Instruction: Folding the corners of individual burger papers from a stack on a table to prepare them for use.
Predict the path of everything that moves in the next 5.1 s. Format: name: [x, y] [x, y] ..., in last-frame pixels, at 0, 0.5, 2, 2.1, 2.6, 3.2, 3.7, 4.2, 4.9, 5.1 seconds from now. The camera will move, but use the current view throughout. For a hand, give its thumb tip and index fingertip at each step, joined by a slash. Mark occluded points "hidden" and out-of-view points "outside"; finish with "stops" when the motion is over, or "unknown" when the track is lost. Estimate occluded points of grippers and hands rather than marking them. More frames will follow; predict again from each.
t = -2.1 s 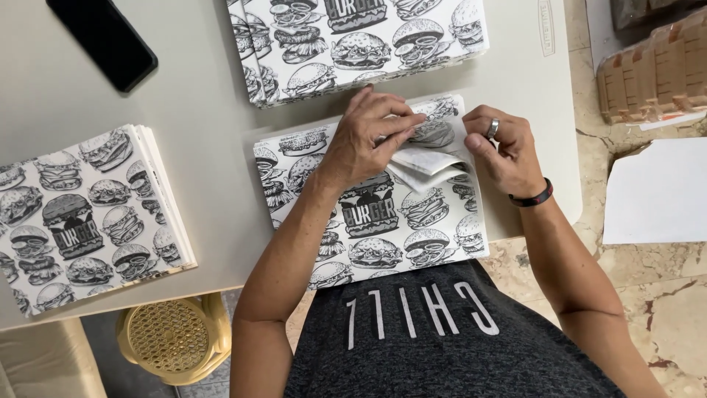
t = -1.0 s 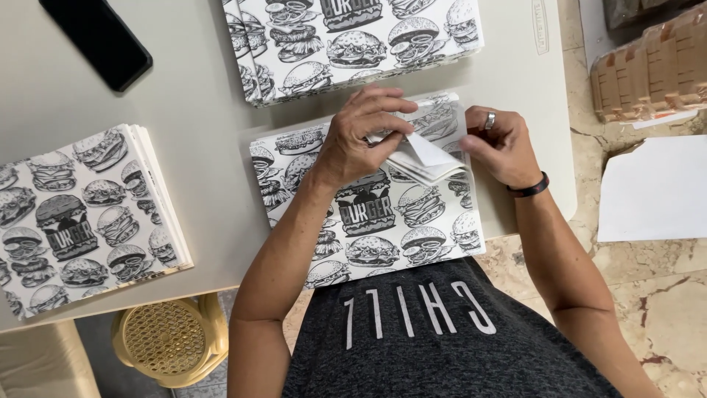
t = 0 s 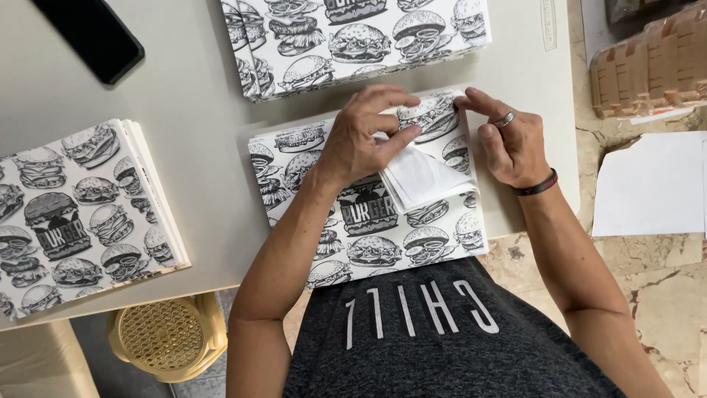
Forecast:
left hand: [419, 131]/[394, 146] [418, 131]/[393, 144] [418, 133]/[412, 122] [414, 132]/[411, 110] [419, 123]/[397, 147] [416, 133]/[411, 104] [416, 127]/[399, 143] [411, 131]/[395, 139] [419, 134]/[409, 103] [412, 126]/[400, 142]
right hand: [486, 125]/[466, 87] [475, 140]/[468, 90] [487, 136]/[476, 87] [484, 137]/[480, 91] [471, 126]/[450, 102] [500, 113]/[475, 80] [466, 134]/[445, 108] [480, 132]/[457, 100] [486, 134]/[467, 90] [475, 134]/[454, 106]

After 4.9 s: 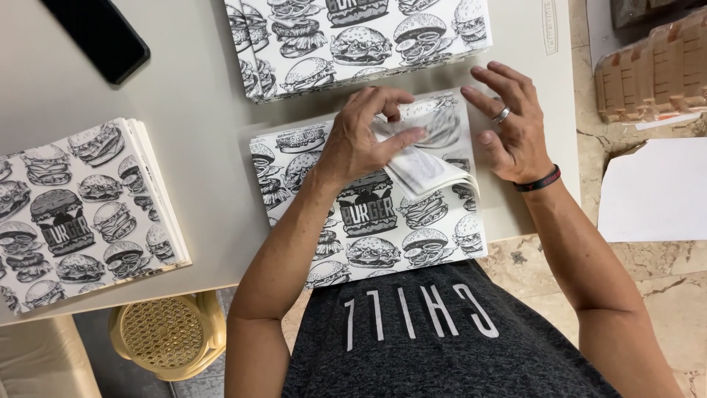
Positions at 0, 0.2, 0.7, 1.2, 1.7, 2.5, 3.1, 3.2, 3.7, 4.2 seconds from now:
left hand: [417, 136]/[408, 105] [410, 128]/[399, 144] [414, 131]/[399, 133] [412, 128]/[395, 144] [414, 132]/[395, 140] [413, 129]/[395, 144] [414, 130]/[395, 142] [414, 130]/[395, 142] [407, 123]/[399, 137] [412, 131]/[393, 139]
right hand: [483, 136]/[465, 93] [473, 137]/[453, 108] [464, 145]/[446, 105] [471, 136]/[454, 109] [465, 147]/[446, 110] [469, 136]/[453, 110] [466, 137]/[450, 111] [465, 139]/[448, 111] [477, 135]/[452, 110] [468, 143]/[443, 110]

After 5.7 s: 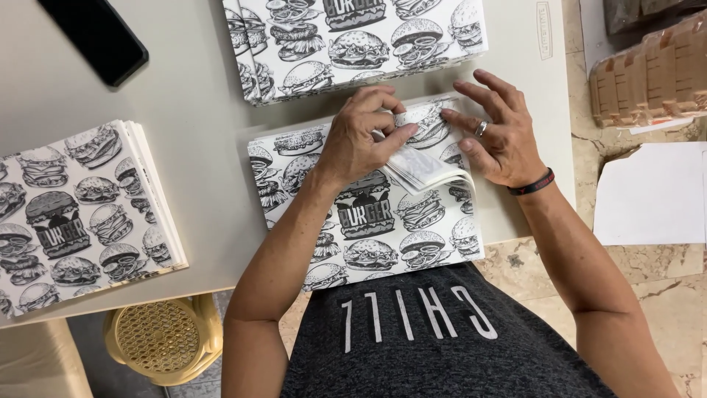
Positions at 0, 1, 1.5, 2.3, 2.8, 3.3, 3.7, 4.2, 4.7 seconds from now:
left hand: [411, 133]/[394, 143] [411, 133]/[392, 142] [410, 129]/[395, 143] [407, 126]/[399, 120] [409, 131]/[395, 143] [401, 124]/[397, 134] [412, 132]/[392, 146] [405, 127]/[397, 141] [412, 130]/[393, 145]
right hand: [463, 143]/[444, 116] [461, 145]/[441, 115] [470, 133]/[451, 113] [480, 136]/[456, 109] [469, 133]/[451, 115] [481, 135]/[452, 109] [469, 133]/[448, 112] [479, 136]/[452, 111] [465, 138]/[442, 115]

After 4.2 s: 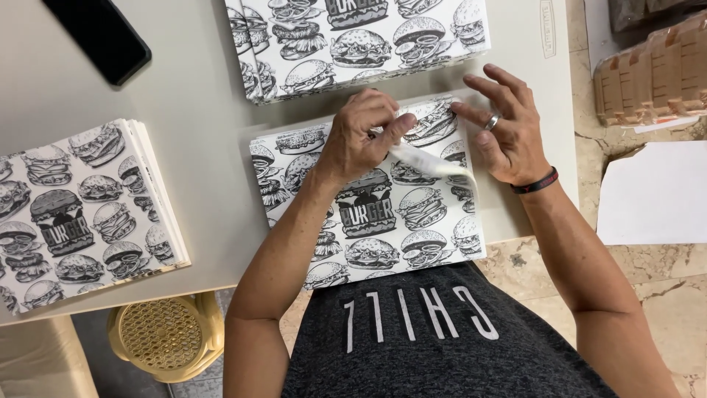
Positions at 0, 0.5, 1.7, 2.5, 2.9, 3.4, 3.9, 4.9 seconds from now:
left hand: [407, 126]/[399, 140] [413, 129]/[394, 144] [412, 129]/[395, 137] [412, 127]/[392, 142] [412, 125]/[401, 109] [412, 128]/[392, 142] [414, 128]/[401, 113] [414, 128]/[409, 111]

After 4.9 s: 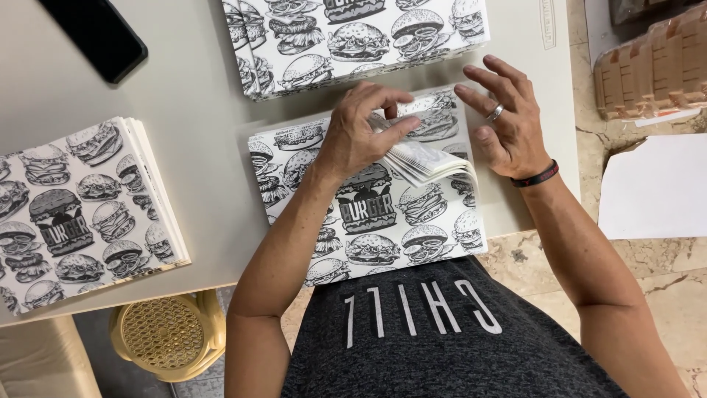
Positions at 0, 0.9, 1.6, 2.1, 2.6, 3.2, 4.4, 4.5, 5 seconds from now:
left hand: [413, 123]/[408, 105] [407, 118]/[397, 118] [411, 122]/[393, 134] [410, 121]/[399, 132] [412, 122]/[394, 135] [410, 120]/[396, 136] [413, 120]/[393, 136] [412, 121]/[394, 134] [409, 118]/[398, 132]
right hand: [481, 131]/[459, 91] [481, 130]/[454, 101] [466, 132]/[443, 109] [481, 127]/[452, 105] [468, 133]/[444, 109] [474, 128]/[450, 104] [470, 129]/[447, 107] [468, 130]/[444, 106] [481, 127]/[453, 105]

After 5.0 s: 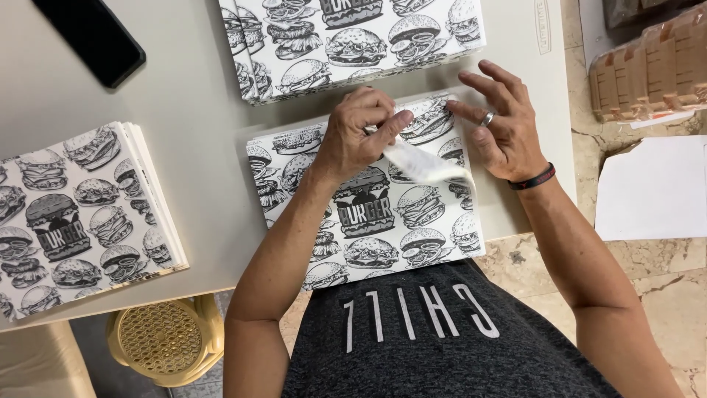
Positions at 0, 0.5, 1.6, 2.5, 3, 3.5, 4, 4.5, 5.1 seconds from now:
left hand: [406, 122]/[395, 135] [408, 124]/[389, 138] [408, 127]/[383, 144] [414, 134]/[412, 121] [404, 138]/[382, 156] [421, 140]/[417, 120] [398, 150]/[399, 149] [418, 137]/[417, 115] [402, 141]/[405, 139]
right hand: [477, 131]/[450, 108] [467, 135]/[443, 111] [433, 123]/[435, 114] [426, 118]/[445, 119] [442, 109]/[457, 118] [434, 118]/[456, 123] [439, 119]/[454, 114] [438, 114]/[457, 123] [471, 117]/[452, 117]

